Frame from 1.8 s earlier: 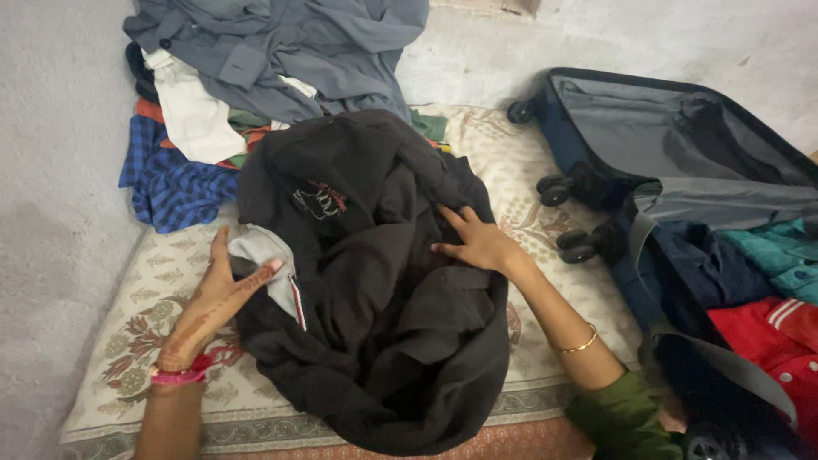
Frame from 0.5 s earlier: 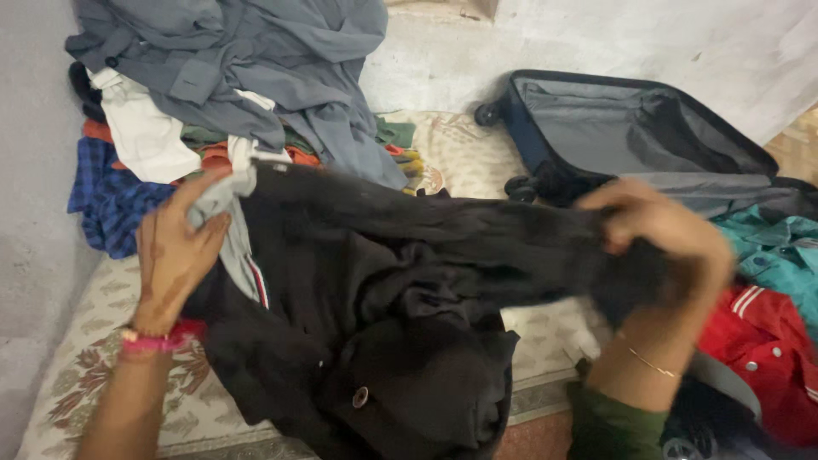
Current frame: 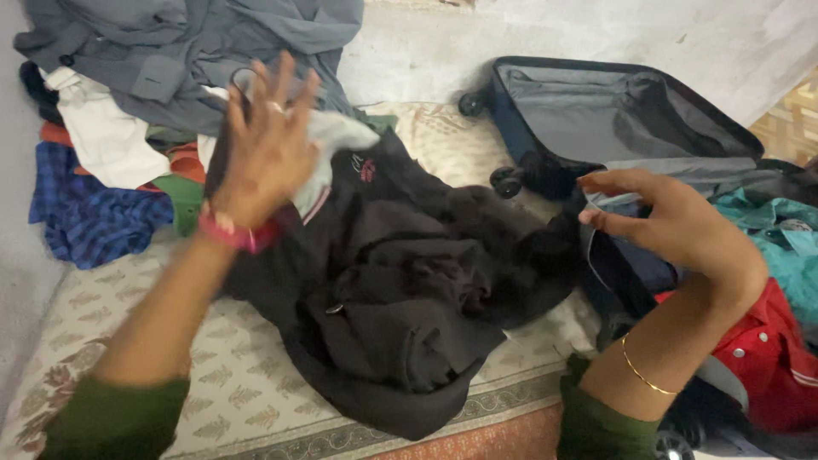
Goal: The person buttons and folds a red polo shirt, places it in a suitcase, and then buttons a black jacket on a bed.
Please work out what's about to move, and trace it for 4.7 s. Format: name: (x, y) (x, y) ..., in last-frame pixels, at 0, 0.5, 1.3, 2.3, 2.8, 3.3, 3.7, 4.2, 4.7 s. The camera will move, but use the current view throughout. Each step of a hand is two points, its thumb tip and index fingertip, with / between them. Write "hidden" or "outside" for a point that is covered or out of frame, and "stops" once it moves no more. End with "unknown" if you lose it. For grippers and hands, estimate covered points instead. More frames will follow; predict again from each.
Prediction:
black hooded button-up jacket: (390, 268) (375, 259) (307, 303) (319, 328) (323, 322) (379, 284) (370, 303) (354, 304) (320, 316)
left hand: (321, 144)/(316, 72) (424, 392)/(459, 365) (210, 376)/(227, 354) (282, 270)/(225, 204) (262, 184)/(266, 166) (373, 72)/(339, 24) (357, 235)/(365, 213) (263, 391)/(248, 296) (90, 347)/(96, 322)
right hand: (582, 220)/(582, 185) (534, 232)/(518, 196) (456, 264)/(438, 235) (388, 266)/(387, 238) (481, 196)/(473, 187) (539, 148)/(542, 131) (434, 239)/(416, 227) (352, 322)/(355, 283) (340, 361)/(337, 344)

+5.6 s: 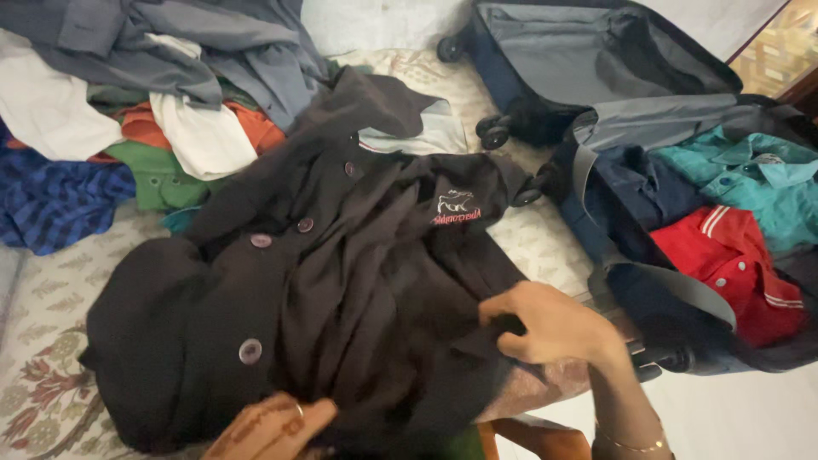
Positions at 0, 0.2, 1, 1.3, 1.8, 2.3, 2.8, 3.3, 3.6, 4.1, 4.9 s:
black hooded button-up jacket: (345, 281) (351, 285) (368, 291) (354, 300) (344, 299) (344, 289) (328, 282) (323, 264) (321, 261) (324, 267) (322, 273)
left hand: (315, 437)/(321, 428) (334, 431)/(357, 401) (407, 235)/(419, 205) (390, 221)/(398, 192) (384, 218)/(390, 196) (351, 172)/(344, 171) (343, 173)/(330, 173) (344, 168)/(350, 177) (345, 168)/(351, 180) (349, 187)/(337, 173) (345, 183)/(342, 169)
right hand: (503, 343)/(487, 322) (490, 273)/(494, 265) (479, 154)/(492, 145) (351, 280)/(319, 236) (464, 346)/(464, 313) (434, 175)/(421, 153) (367, 171)/(362, 165) (358, 178)/(364, 168) (353, 182)/(349, 160) (351, 180)/(352, 167) (361, 174)/(355, 165)

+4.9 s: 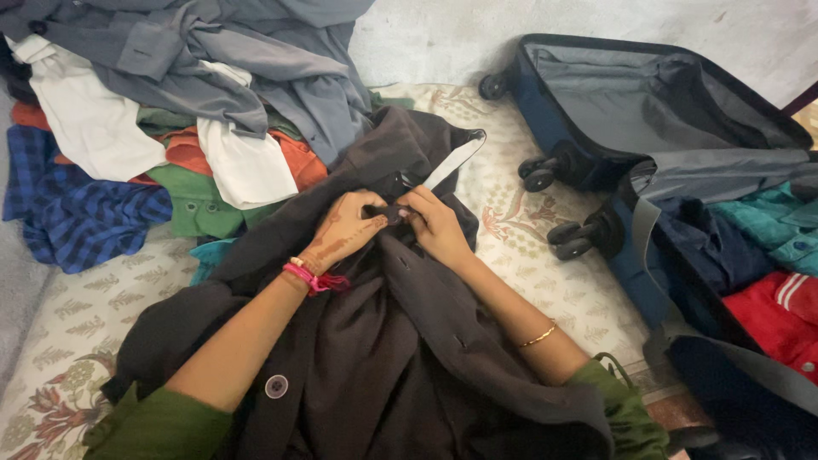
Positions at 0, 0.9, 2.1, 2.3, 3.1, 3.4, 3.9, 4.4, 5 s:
black hooded button-up jacket: (358, 313) (354, 315) (346, 322) (344, 325) (352, 326) (351, 328) (347, 325) stops
left hand: (387, 220)/(385, 206) (365, 214)/(351, 224) (380, 277)/(380, 274) (380, 276)/(382, 273) (384, 276)/(387, 270) (380, 281)/(382, 273) (368, 270)/(371, 266) (372, 277)/(370, 272) (367, 269)/(372, 265)
right hand: (404, 213)/(400, 204) (388, 247)/(397, 233) (393, 279)/(401, 240) (417, 269)/(413, 242) (387, 295)/(387, 265) (385, 296)/(388, 257) (384, 297)/(379, 264) (380, 295)/(381, 280) (378, 297)/(371, 271)

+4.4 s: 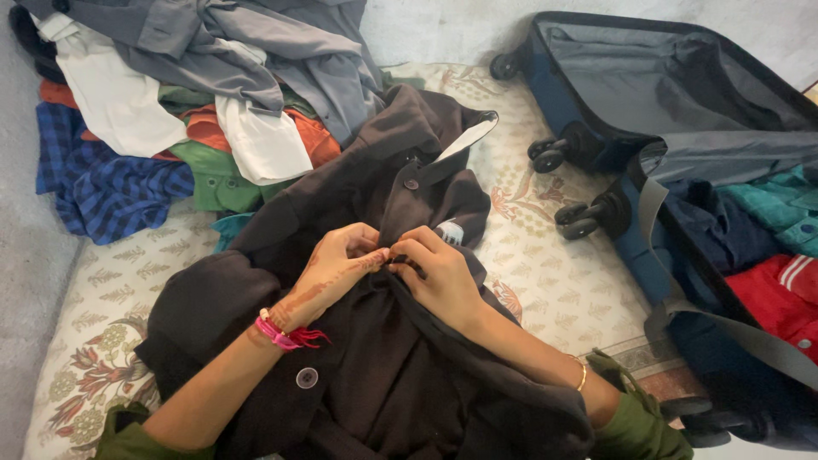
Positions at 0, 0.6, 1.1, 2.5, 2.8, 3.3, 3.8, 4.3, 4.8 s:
left hand: (385, 252)/(382, 248) (380, 244)/(385, 241) (380, 242)/(369, 214) (402, 352)/(384, 334) (411, 358)/(402, 338) (399, 356)/(390, 341) (398, 357)/(397, 344) (390, 350)/(375, 321) (337, 231)/(325, 198)
right hand: (393, 268)/(394, 253) (391, 270)/(384, 245) (392, 258)/(390, 235) (439, 347)/(444, 342) (417, 369)/(426, 360) (434, 376)/(419, 363) (402, 372)/(412, 367) (412, 353)/(413, 344) (494, 245)/(501, 236)

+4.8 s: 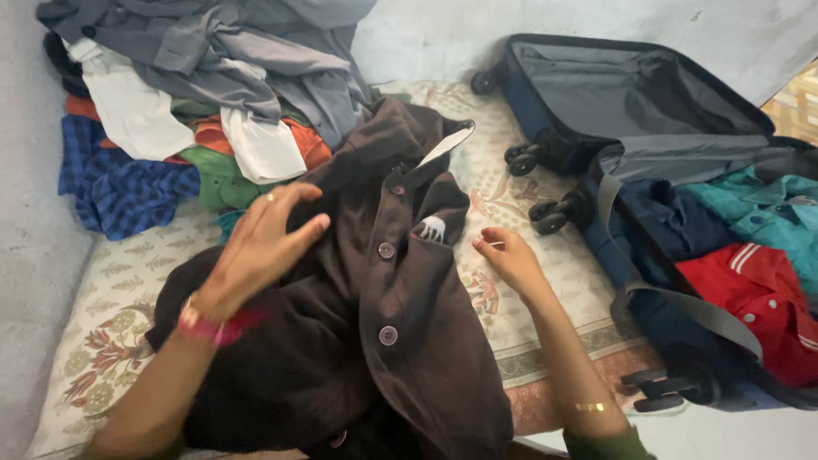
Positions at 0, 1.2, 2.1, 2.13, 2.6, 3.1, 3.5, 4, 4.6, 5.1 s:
black hooded button-up jacket: (351, 287) (387, 166) (377, 179) (377, 180) (381, 191) (383, 194) (389, 226) (390, 241) (388, 241) (392, 236)
left hand: (322, 222)/(312, 192) outside (333, 326)/(334, 280) (329, 329)/(331, 282) (264, 273)/(259, 266) (238, 208)/(251, 209) (297, 337)/(281, 253) (308, 426)/(331, 363) (260, 365)/(266, 342) (409, 324)/(403, 297)
right hand: (473, 238)/(480, 230) (511, 11)/outside (426, 312)/(422, 280) (427, 319)/(420, 281) (471, 328)/(461, 321) (500, 345)/(492, 337) (522, 413)/(518, 408) (560, 349)/(566, 328) (542, 343)/(545, 320) (440, 325)/(466, 318)

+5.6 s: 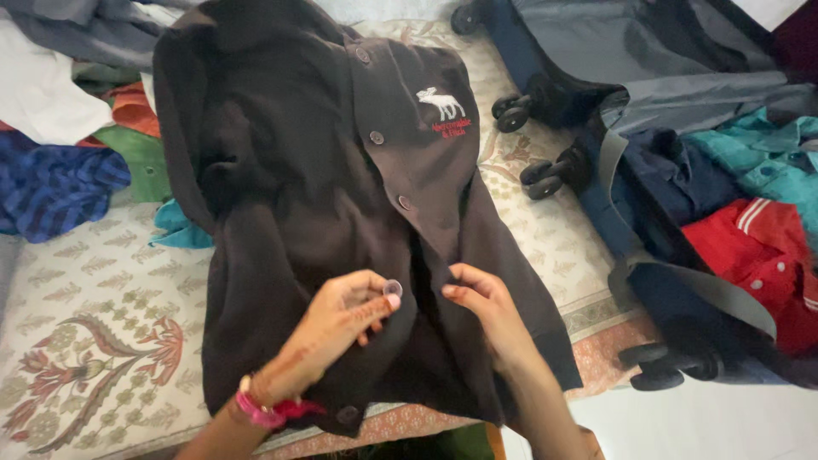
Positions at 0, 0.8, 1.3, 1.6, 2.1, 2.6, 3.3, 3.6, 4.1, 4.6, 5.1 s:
black hooded button-up jacket: (364, 211) (357, 219) (355, 222) (355, 221) (359, 222) (358, 224) (352, 230) (356, 229) (358, 227) (362, 229) (363, 221)
left hand: (398, 297)/(398, 298) (404, 315)/(410, 313) (405, 315)/(410, 308) (414, 313)/(417, 308) (409, 307)/(409, 307) (405, 303)/(404, 290) (376, 399)/(369, 360) (379, 318)/(367, 295) (416, 410)/(413, 394) (425, 404)/(421, 400) (413, 381)/(415, 359)
right hand: (443, 293)/(437, 285) (433, 324)/(422, 315) (425, 319)/(428, 311) (418, 323)/(424, 317) (414, 324)/(427, 308) (425, 308)/(418, 298) (455, 392)/(459, 370) (490, 346)/(486, 335) (456, 394)/(451, 366) (437, 412)/(444, 379) (448, 395)/(435, 376)

